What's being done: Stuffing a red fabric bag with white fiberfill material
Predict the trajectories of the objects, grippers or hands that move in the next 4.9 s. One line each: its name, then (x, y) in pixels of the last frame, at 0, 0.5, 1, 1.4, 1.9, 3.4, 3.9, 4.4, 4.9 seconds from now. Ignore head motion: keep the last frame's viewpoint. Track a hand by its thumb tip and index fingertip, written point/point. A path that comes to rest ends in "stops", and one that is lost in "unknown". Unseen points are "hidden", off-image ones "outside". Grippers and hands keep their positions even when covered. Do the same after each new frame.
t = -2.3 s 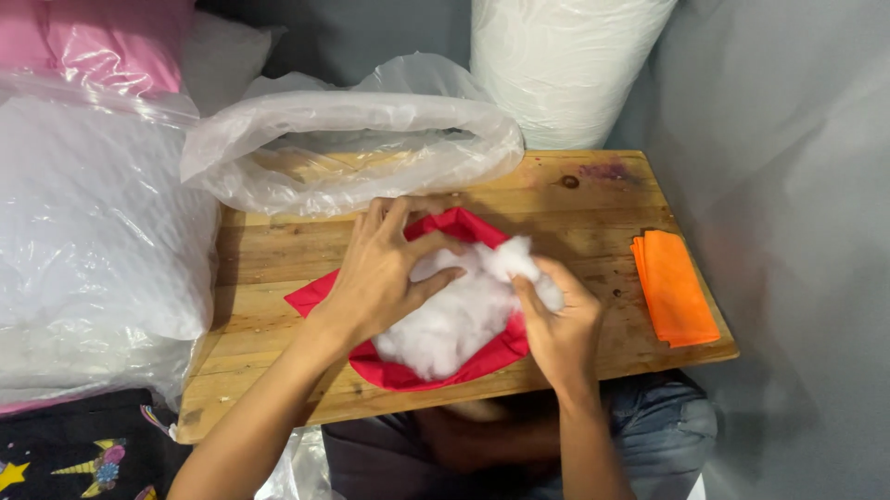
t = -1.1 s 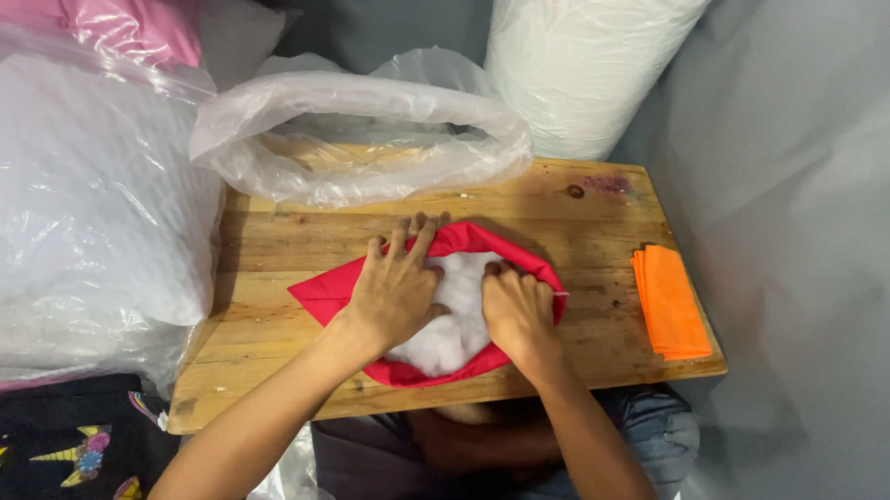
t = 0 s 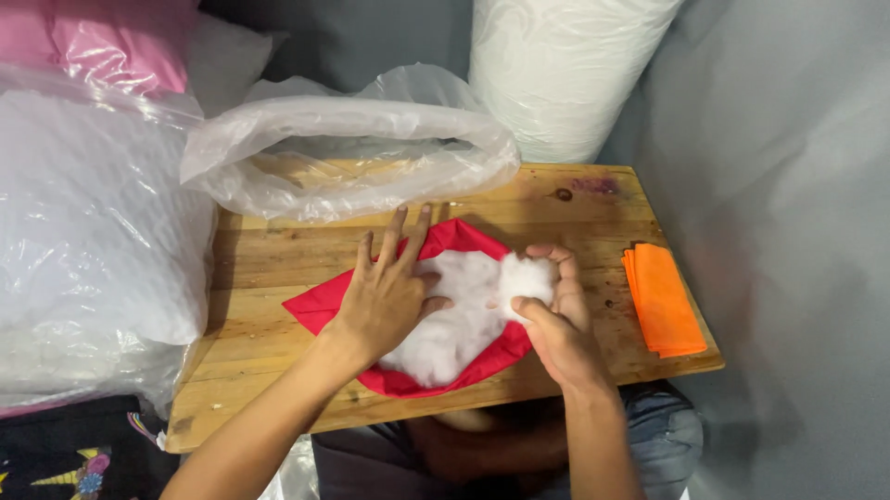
small white fiberfill tuft: (526, 283) (477, 276) (472, 275) (466, 274) (587, 300) (478, 288) hidden hidden hidden
left hand: (450, 305)/(435, 280) (471, 300)/(489, 256) (481, 317)/(476, 235) (463, 285)/(449, 275) (409, 211)/(403, 219) (430, 295)/(396, 236) (381, 289)/(369, 269) (397, 254)/(370, 252) (437, 385)/(417, 344)
right hand: (510, 301)/(533, 251) (479, 279)/(482, 255) (504, 273)/(494, 283) (466, 300)/(476, 270) (584, 300)/(593, 285) (492, 303)/(489, 282) (459, 323)/(450, 316) (420, 337)/(414, 328) (444, 371)/(420, 318)

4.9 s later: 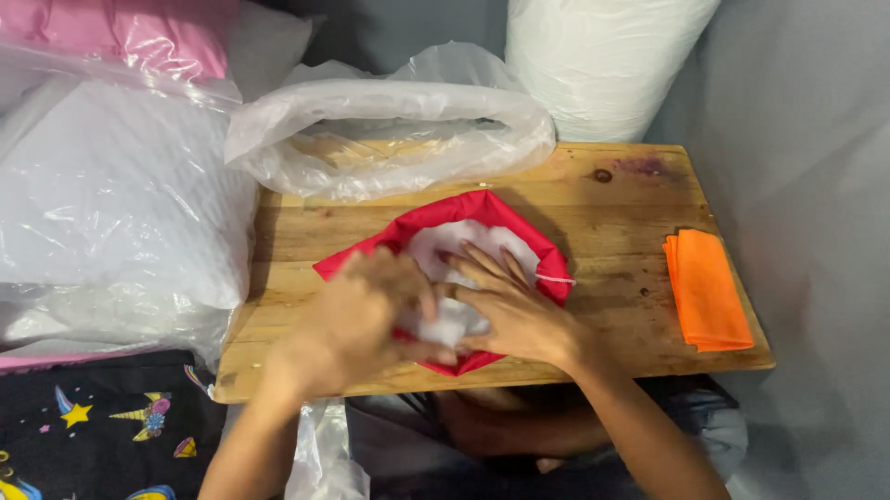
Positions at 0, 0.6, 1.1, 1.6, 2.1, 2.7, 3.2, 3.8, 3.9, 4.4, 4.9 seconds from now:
red fabric bag: (452, 275) (451, 272) (448, 276) (445, 276) (449, 275) (447, 279) (445, 281) (446, 287) (446, 291) (458, 275) (496, 282)
left hand: (447, 359)/(428, 319) (438, 367)/(445, 356) (420, 375)/(424, 355) (418, 382)/(421, 365) (420, 381)/(422, 366) (420, 381)/(424, 366) (418, 383)/(431, 364) (439, 398)/(444, 380) (427, 406)/(438, 379) (359, 296)/(359, 288) (411, 256)/(393, 258)
right hand: (460, 348)/(438, 295) (449, 308)/(421, 299) (467, 335)/(420, 291) (491, 325)/(423, 277) (467, 283)/(427, 264) (446, 319)/(423, 316) (457, 310)/(452, 320) (432, 311)/(421, 290) (476, 290)/(477, 273) (590, 292)/(571, 243) (638, 272)/(646, 249)

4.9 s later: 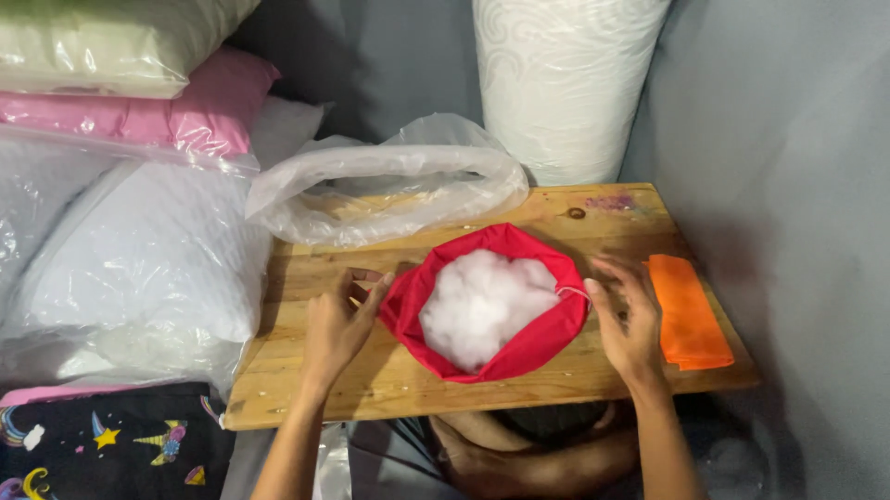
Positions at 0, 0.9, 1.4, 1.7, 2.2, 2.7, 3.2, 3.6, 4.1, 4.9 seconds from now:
clear plastic sack with rolled rim: (389, 186) (389, 186) (377, 181) (382, 165) (390, 165) (392, 167) (396, 171) (398, 167) (355, 164) (382, 182)
large white fiberfill clump: hidden hidden hidden hidden hidden hidden hidden (403, 154) (431, 159) (464, 266)
left hand: (390, 279)/(378, 284) (431, 225)/(435, 206) (428, 218)/(433, 205) (421, 208)/(426, 207) (409, 206)/(413, 208) (409, 206)/(411, 210) (417, 211)/(413, 218) (416, 210)/(414, 215) (345, 164)/(353, 172) (444, 233)/(475, 261)
right hand: (590, 282)/(594, 262) (636, 288)/(627, 295) (440, 193)/(417, 185) (442, 170)/(446, 169) (424, 167)/(424, 171) (425, 200)/(420, 205) (406, 145)/(398, 151) (423, 131)/(412, 134) (456, 145)/(450, 126) (449, 280)/(494, 218)

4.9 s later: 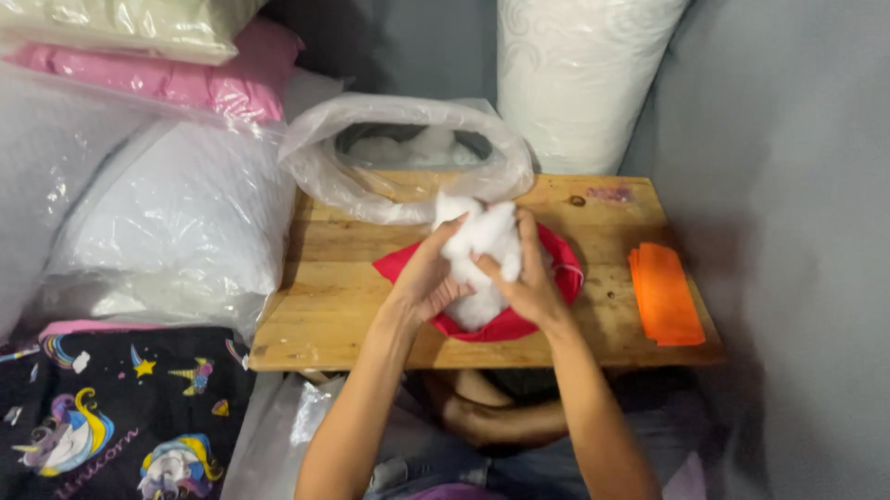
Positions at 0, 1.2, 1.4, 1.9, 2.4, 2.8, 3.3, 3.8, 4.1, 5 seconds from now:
large white fiberfill clump: (477, 243) (362, 265) (371, 264) (384, 256) (391, 255) (415, 256) (458, 268) (476, 273) (477, 260) (487, 258)
left hand: (462, 212)/(486, 240) (340, 257)/(356, 243) (351, 255)/(364, 244) (368, 249)/(378, 240) (371, 245)/(383, 235) (394, 241)/(405, 236) (436, 253)/(433, 244) (453, 248)/(450, 240) (450, 241)/(442, 214) (511, 277)/(481, 211)
right hand: (463, 254)/(505, 203) (508, 270)/(508, 256) (520, 266)/(524, 255) (580, 327)/(576, 316) (501, 314)/(496, 303) (499, 337)/(503, 315) (514, 273)/(517, 262) (501, 270)/(505, 250) (513, 258)/(515, 242) (531, 212)/(524, 215)

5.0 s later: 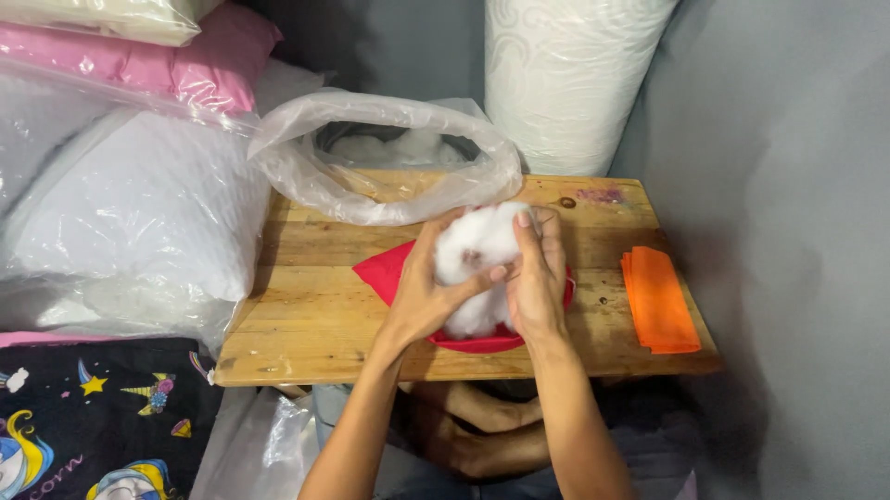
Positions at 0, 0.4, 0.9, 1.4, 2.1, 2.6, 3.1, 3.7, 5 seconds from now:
large white fiberfill clump: (476, 257) (466, 244) (436, 222) (450, 256) (397, 274) (419, 262) (397, 241) (404, 236) (471, 256)
small white fiberfill tuft: hidden hidden (606, 191) (550, 210) (624, 201) (570, 229) (509, 294) (504, 310) hidden
left hand: (502, 277)/(469, 207) (477, 223)/(478, 222) (433, 166)/(440, 137) (517, 244)/(509, 173) (434, 239)/(419, 224) (487, 238)/(466, 242) (446, 196)/(439, 190) (437, 185)/(431, 193) (473, 270)/(468, 201)
right hand: (523, 208)/(516, 211) (544, 209)/(569, 188) (594, 195)/(613, 175) (543, 218)/(559, 185) (615, 208)/(641, 193) (564, 232)/(595, 193) (524, 303)/(500, 282) (508, 295)/(502, 289) (489, 229)/(512, 218)

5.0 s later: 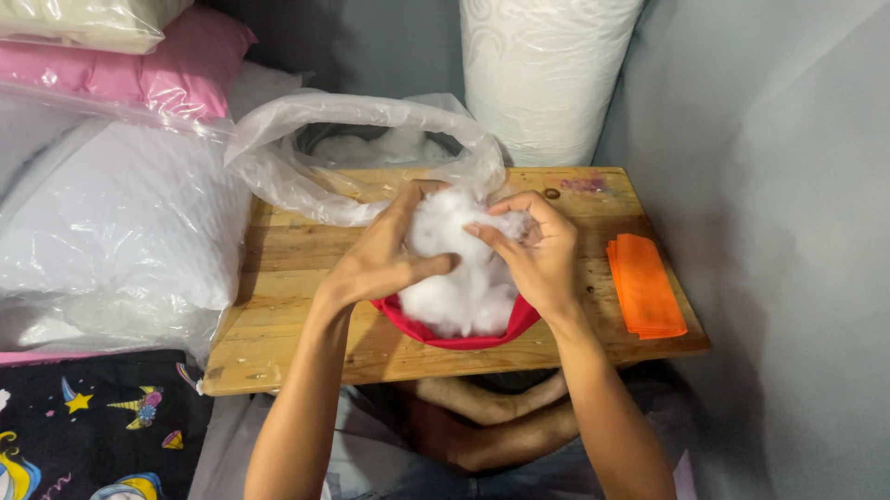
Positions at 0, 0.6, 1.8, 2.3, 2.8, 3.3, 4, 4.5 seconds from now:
large white fiberfill clump: (449, 254) (447, 241) (446, 239) (456, 225) (441, 234) (456, 209) (383, 190) (373, 190)
left hand: (451, 269)/(444, 199) (447, 238)/(439, 188) (467, 216)/(453, 196) (459, 236)/(457, 202) (444, 220)/(440, 199) (466, 210)/(469, 174) (403, 169)/(393, 155) (388, 165)/(371, 138)
right hand: (465, 227)/(488, 214) (462, 251)/(483, 203) (520, 225)/(514, 218) (503, 236)/(501, 228) (499, 226)/(491, 232) (484, 219)/(511, 161) (598, 214)/(610, 206) (475, 227)/(475, 212)

